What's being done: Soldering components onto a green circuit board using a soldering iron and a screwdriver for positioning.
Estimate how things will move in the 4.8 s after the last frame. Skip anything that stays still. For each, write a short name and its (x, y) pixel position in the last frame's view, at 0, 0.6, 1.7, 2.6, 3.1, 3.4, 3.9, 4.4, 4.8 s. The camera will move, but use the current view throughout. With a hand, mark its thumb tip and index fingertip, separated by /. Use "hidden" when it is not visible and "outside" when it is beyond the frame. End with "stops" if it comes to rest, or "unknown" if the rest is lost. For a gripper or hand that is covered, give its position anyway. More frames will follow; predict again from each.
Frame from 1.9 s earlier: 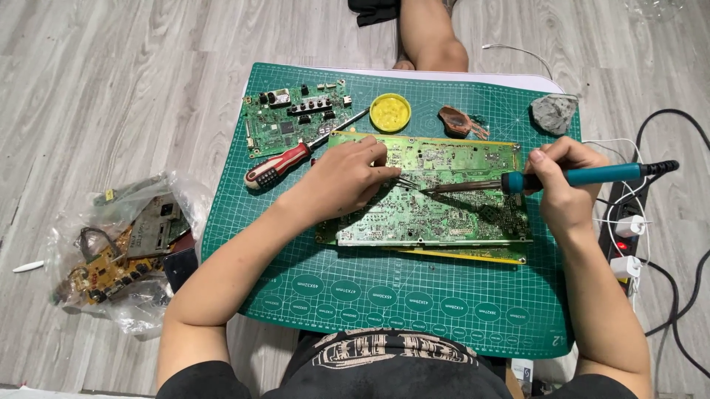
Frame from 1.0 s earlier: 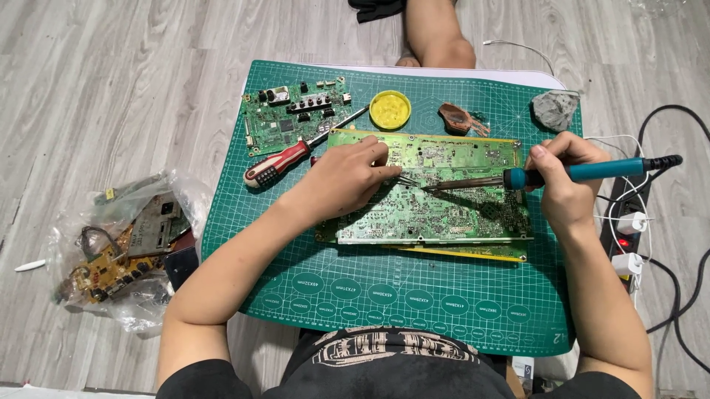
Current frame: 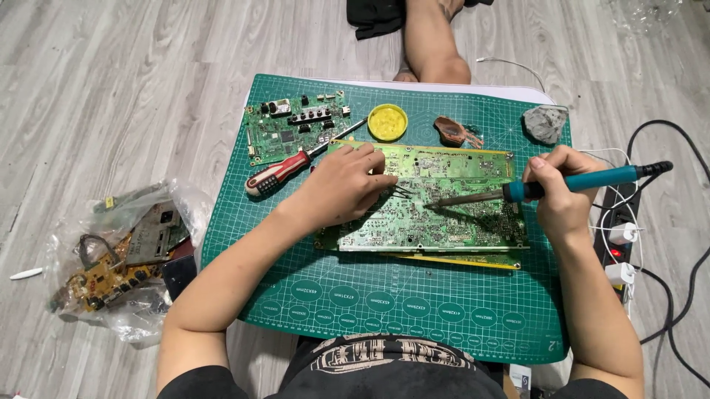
teal soldering iron: (536, 188) (532, 188) (527, 190) (528, 198) (528, 202) (529, 186) (528, 191) (529, 201) (533, 195)
right hand: (535, 162)/(543, 183) (530, 162)/(535, 181) (521, 168)/(528, 184) (524, 177)/(536, 192) (524, 180)/(532, 197) (528, 160)/(534, 179) (527, 167)/(536, 186) (530, 176)/(541, 197) (535, 169)/(545, 189)

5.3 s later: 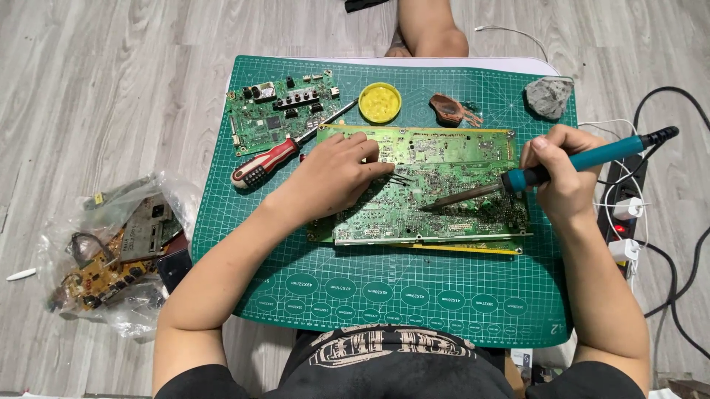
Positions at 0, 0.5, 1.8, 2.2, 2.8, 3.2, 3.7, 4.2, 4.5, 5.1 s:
teal soldering iron: (536, 174) (539, 177) (534, 182) (548, 160) (546, 162) (546, 162) (547, 166) stops
metal tweezers: (395, 176) (397, 179) (404, 212) (402, 200) (347, 164) (359, 161) (367, 160) (373, 165) (378, 161) (378, 159)
left hand: (369, 179)/(388, 165) (370, 184)/(391, 168) (384, 206)/(390, 205) (384, 197)/(392, 190) (338, 169)/(337, 155) (350, 161)/(349, 155) (360, 162)/(352, 155) (364, 158)/(354, 159) (369, 158)/(362, 155) (373, 154)/(361, 155)
right hand: (538, 143)/(548, 166) (540, 145)/(550, 169) (529, 148)/(537, 180) (557, 126)/(559, 152) (557, 128)/(556, 154) (558, 129)/(557, 154) (559, 133)/(558, 159) (562, 137)/(567, 165) stops

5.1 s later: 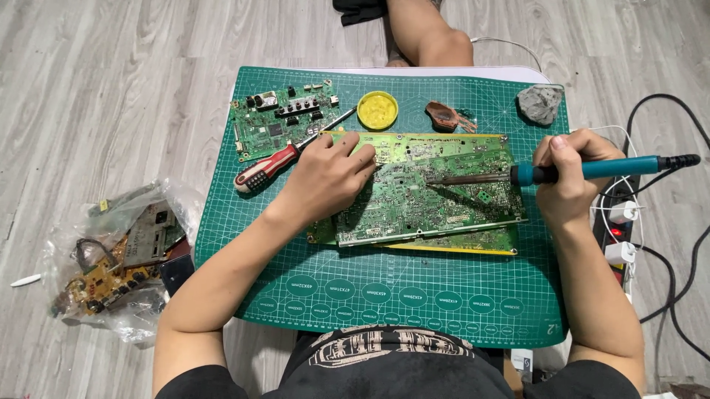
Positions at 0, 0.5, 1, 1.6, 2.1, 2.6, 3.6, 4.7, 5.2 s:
teal soldering iron: (546, 173) (553, 171) (551, 169) (549, 157) (550, 158) (552, 160) (555, 161) (546, 164) (546, 165)
metal tweezers: (376, 165) (376, 156) (377, 151) hidden hidden hidden hidden (376, 150) (378, 152)
left hand: (371, 161)/(360, 162) (363, 148)/(364, 144) (362, 146)/(365, 138) (360, 144)/(366, 138) (362, 144)/(369, 135) (368, 146)/(377, 136) (365, 147)/(372, 140) (359, 141)/(361, 139) (362, 146)/(359, 149)
right hand: (559, 140)/(563, 166) (572, 139)/(575, 158) (570, 137)/(573, 160) (564, 124)/(567, 143) (564, 126)/(566, 143) (566, 127)/(569, 148) (570, 128)/(570, 151) (559, 133)/(561, 155) (559, 133)/(560, 156)

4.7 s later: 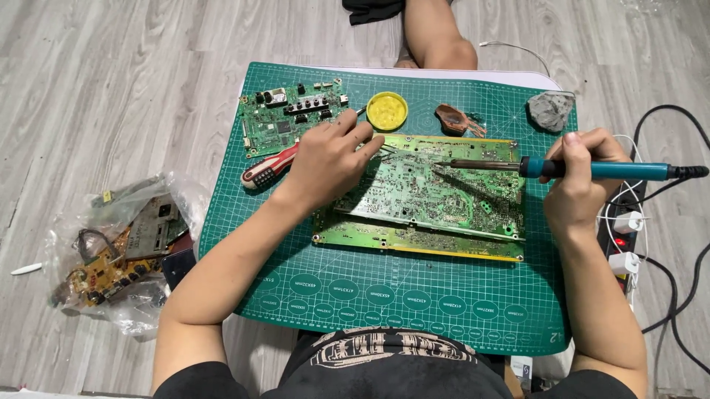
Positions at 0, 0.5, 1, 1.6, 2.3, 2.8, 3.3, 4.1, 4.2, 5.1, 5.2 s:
teal soldering iron: (556, 168) (557, 169) (556, 169) (556, 169) (556, 169) (568, 164) (567, 165) (569, 171) (570, 170) (560, 173) (561, 172)
right hand: (570, 137)/(572, 159) (571, 137)/(571, 161) (570, 138)/(568, 159) (569, 138)/(568, 159) (570, 138)/(569, 159) (586, 132)/(587, 149) (585, 134)/(588, 150) (595, 138)/(594, 165) (594, 138)/(592, 161) (578, 140)/(583, 166) (582, 141)/(584, 161)

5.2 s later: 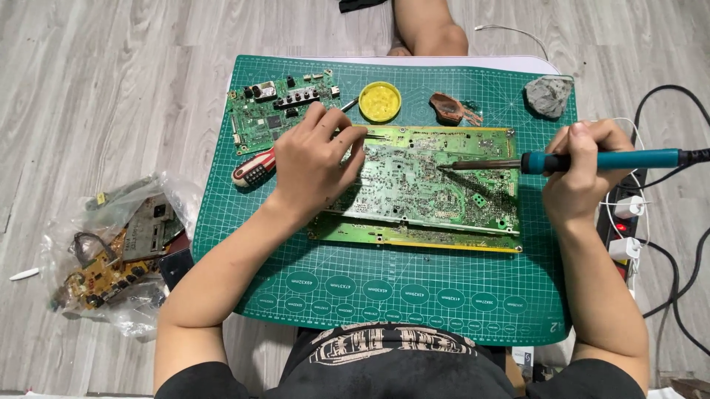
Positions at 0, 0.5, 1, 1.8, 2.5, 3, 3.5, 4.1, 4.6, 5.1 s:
large green circuit board with silver edge: (426, 188) (426, 188) (427, 189) (426, 189) (427, 188) (425, 187) (427, 187) (425, 187) (433, 192) (440, 194)
left hand: (357, 135)/(358, 134) (357, 137)/(361, 139) (359, 139)/(357, 140) (371, 136)/(383, 119) (365, 139)/(363, 140) (371, 134)/(371, 130) (372, 133)/(375, 129) (363, 129)/(375, 123) (360, 131)/(369, 125) (355, 136)/(369, 125)
right hand: (578, 130)/(581, 150) (581, 130)/(583, 155) (580, 131)/(583, 154) (580, 131)/(584, 156) (590, 127)/(592, 147) (594, 124)/(594, 140) (596, 121)/(593, 140) (572, 123)/(577, 139) (589, 125)/(588, 142) (593, 124)/(593, 144)

